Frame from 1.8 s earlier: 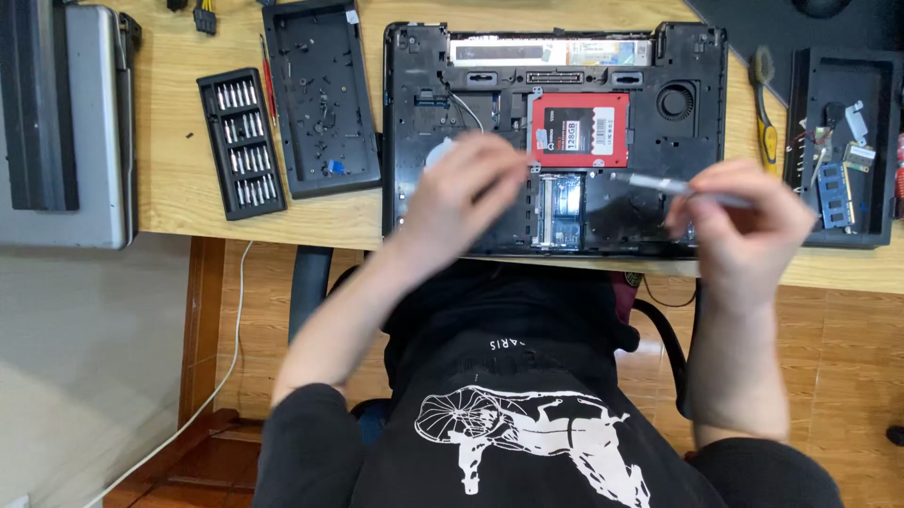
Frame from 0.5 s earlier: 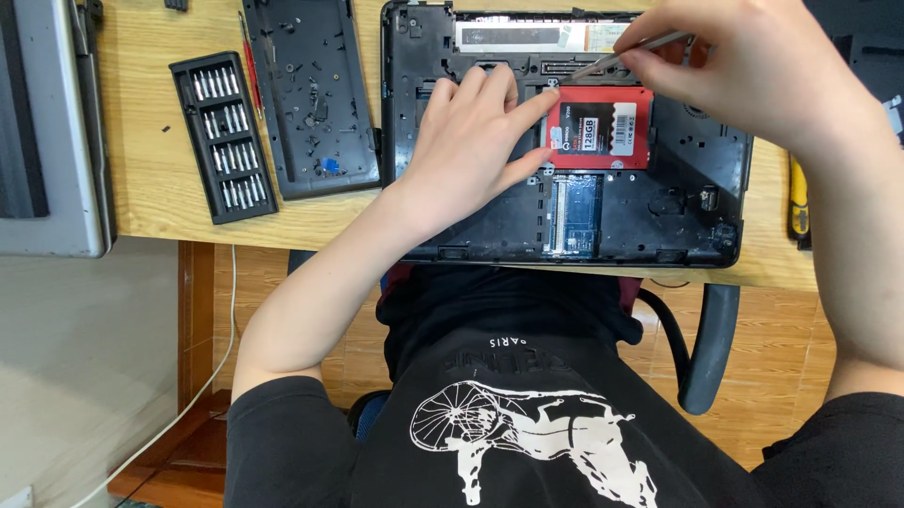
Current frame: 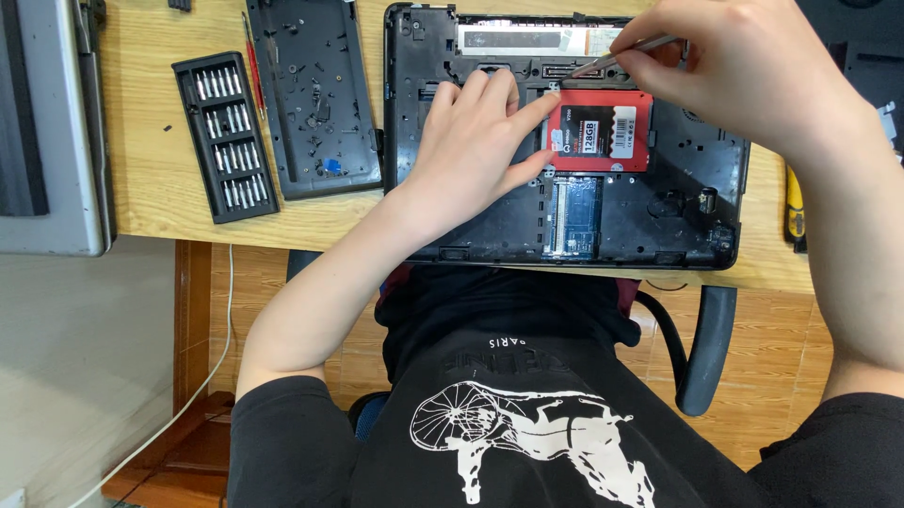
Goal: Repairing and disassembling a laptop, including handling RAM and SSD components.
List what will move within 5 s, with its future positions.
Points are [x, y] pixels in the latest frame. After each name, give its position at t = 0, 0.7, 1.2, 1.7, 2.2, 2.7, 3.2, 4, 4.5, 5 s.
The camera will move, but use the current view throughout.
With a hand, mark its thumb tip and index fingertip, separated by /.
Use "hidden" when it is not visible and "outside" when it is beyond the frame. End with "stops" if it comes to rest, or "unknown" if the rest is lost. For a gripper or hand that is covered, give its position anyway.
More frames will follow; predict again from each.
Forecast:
silver precision screwdriver: [629, 54] [611, 61] [611, 61] [572, 71] [571, 67] [590, 38] hidden hidden [601, 39] [624, 55]
left hand: [548, 153]/[554, 95] [548, 154]/[553, 95] [549, 155]/[555, 94] [550, 156]/[557, 94] [547, 158]/[556, 95] [583, 69]/[583, 41] [559, 73]/[575, 67] [575, 71]/[586, 56] [502, 171]/[542, 152] [509, 195]/[538, 161]
right hand: [628, 62]/[634, 37] [615, 72]/[615, 44] [614, 70]/[614, 49] [581, 63]/[626, 43] [563, 53]/[637, 24] [596, 39]/[617, 9] [564, 56]/[616, 31] [595, 50]/[616, 40] [610, 52]/[623, 19] [634, 66]/[633, 42]

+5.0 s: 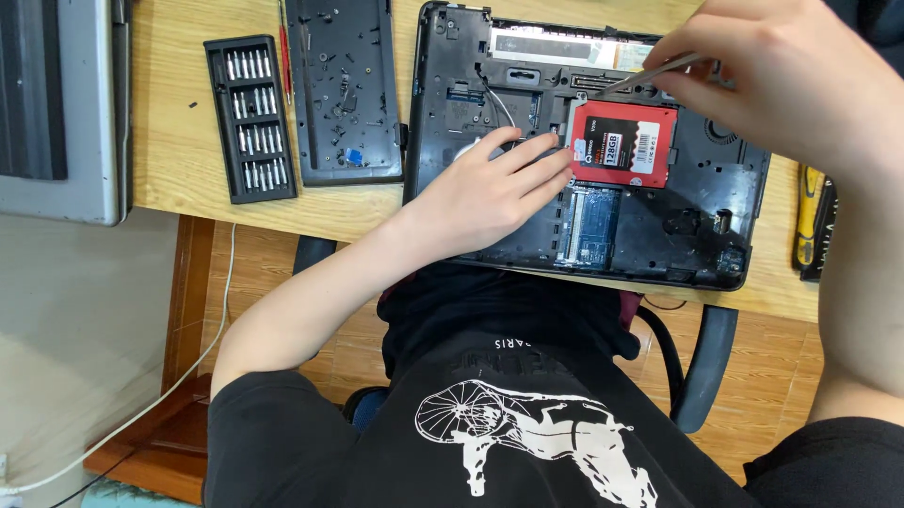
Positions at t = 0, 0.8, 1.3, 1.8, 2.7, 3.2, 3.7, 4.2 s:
silver precision screwdriver: [657, 72] [735, 177] [671, 200] [675, 205] [638, 228] [634, 250] stops
left hand: [531, 197]/[562, 166] [329, 104]/[320, 90] unknown
right hand: [666, 83]/[667, 61] [749, 198]/[740, 196] [710, 192]/[688, 207] [699, 195]/[684, 211] [652, 234]/[654, 227] [647, 256]/[658, 246] stops

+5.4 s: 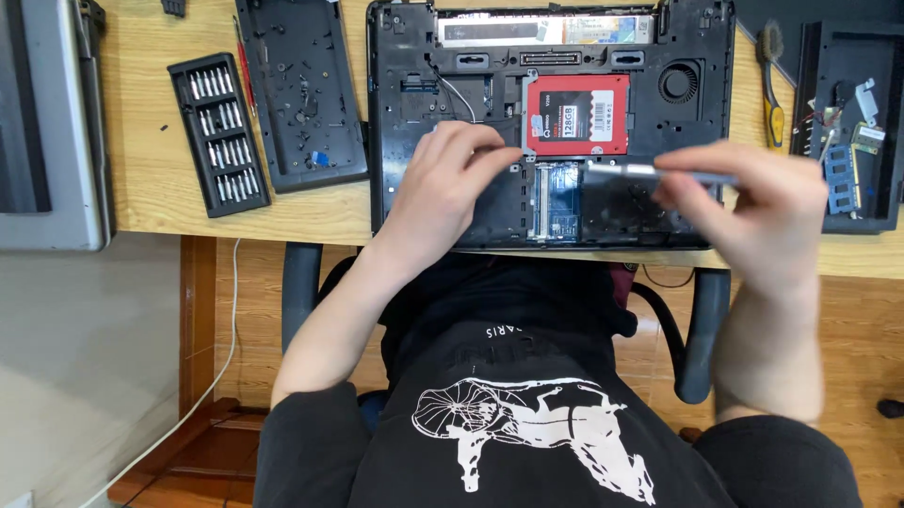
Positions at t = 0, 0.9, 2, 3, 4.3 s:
silver precision screwdriver: [657, 172] [593, 134] hidden hidden [558, 40]
left hand: [490, 171]/[513, 143] [496, 175]/[520, 142] [557, 166]/[538, 134] [497, 168]/[525, 135] [508, 155]/[526, 120]
right hand: [668, 173]/[669, 158] [602, 148]/[595, 123] [552, 141]/[570, 114] [552, 152]/[576, 119] [568, 41]/[574, 13]

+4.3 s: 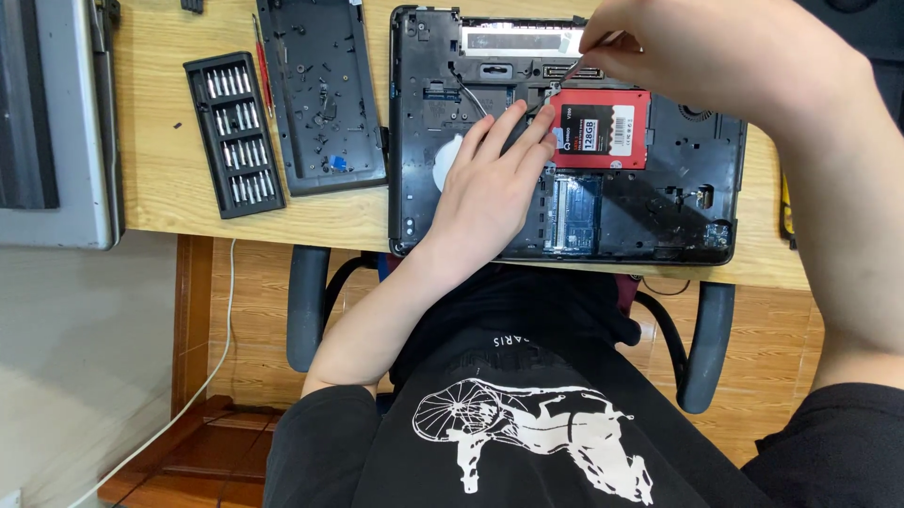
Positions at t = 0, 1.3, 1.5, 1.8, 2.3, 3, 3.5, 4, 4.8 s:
silver precision screwdriver: [583, 62] [565, 71] [568, 71] [566, 69] hidden hidden hidden hidden [212, 108]
left hand: [527, 171]/[546, 137] [529, 183]/[551, 140] [531, 183]/[553, 139] [529, 172]/[553, 129] [583, 72]/[578, 53] [589, 53]/[597, 40] [595, 62]/[594, 43] [585, 63]/[594, 41] [222, 142]/[217, 132]
right hand: [594, 64]/[600, 37] [568, 51]/[584, 34] [569, 50]/[593, 29] [570, 51]/[605, 33] [584, 48]/[601, 33] [591, 46]/[622, 17] [577, 42]/[623, 32] [614, 21]/[658, 28] [562, 232]/[555, 185]

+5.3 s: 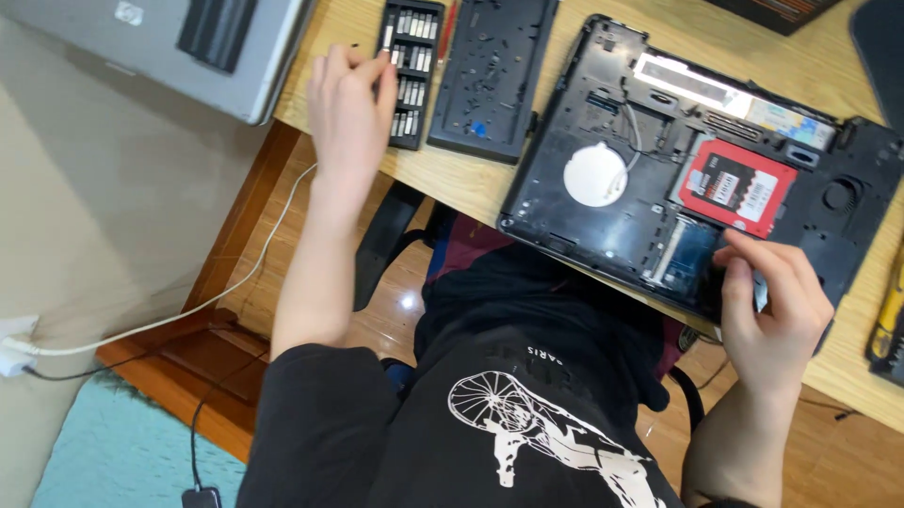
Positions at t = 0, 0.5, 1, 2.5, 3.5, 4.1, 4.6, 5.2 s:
silver precision screwdriver: [386, 45] [415, 68] stops
small green Wi-Fi card: hidden outside outside outside [724, 89] [699, 89] [687, 97] [684, 103]
thin white antenna cable: [634, 127] [634, 127] hidden [713, 114] [673, 142] [670, 134] [677, 141] [676, 141]
left hand: [390, 69]/[381, 58] [633, 163]/[654, 141] [723, 173]/[737, 161] [709, 144]/[715, 136] [685, 118]/[688, 112] [687, 100]/[685, 87] [686, 109]/[687, 87] [684, 111]/[687, 95]
right hand: [738, 257]/[735, 239] [900, 327]/[894, 306] outside outside [766, 96]/[785, 69] [740, 95]/[752, 79] [732, 104]/[745, 98] [728, 110]/[738, 103]

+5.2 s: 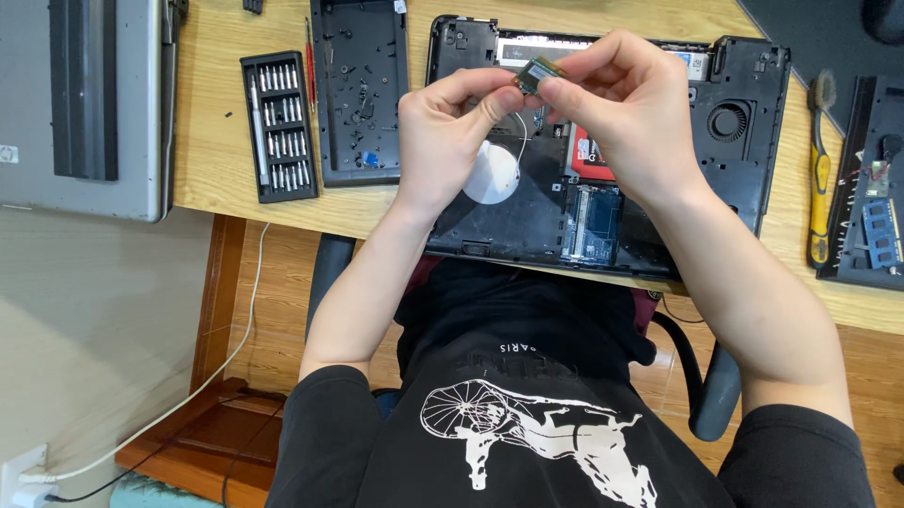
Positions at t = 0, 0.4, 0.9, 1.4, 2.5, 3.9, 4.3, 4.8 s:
small green Wi-Fi card: [535, 76] [536, 77] [530, 82] [537, 71] [537, 78] [471, 107] [472, 109] hidden
thin white antenna cable: [523, 124] [523, 123] [525, 122] [524, 124] [526, 127] [488, 141] stops
left hand: [514, 95]/[517, 77] [518, 95]/[519, 80] [512, 93]/[510, 83] [518, 95]/[522, 79] [526, 102]/[528, 77] [473, 108]/[478, 75] [478, 115]/[476, 90] [483, 120]/[475, 106]
right hand: [552, 84]/[561, 73] [553, 91]/[560, 78] [543, 96]/[559, 84] [558, 82]/[556, 62] [554, 85]/[554, 61] [501, 111]/[507, 103] stops

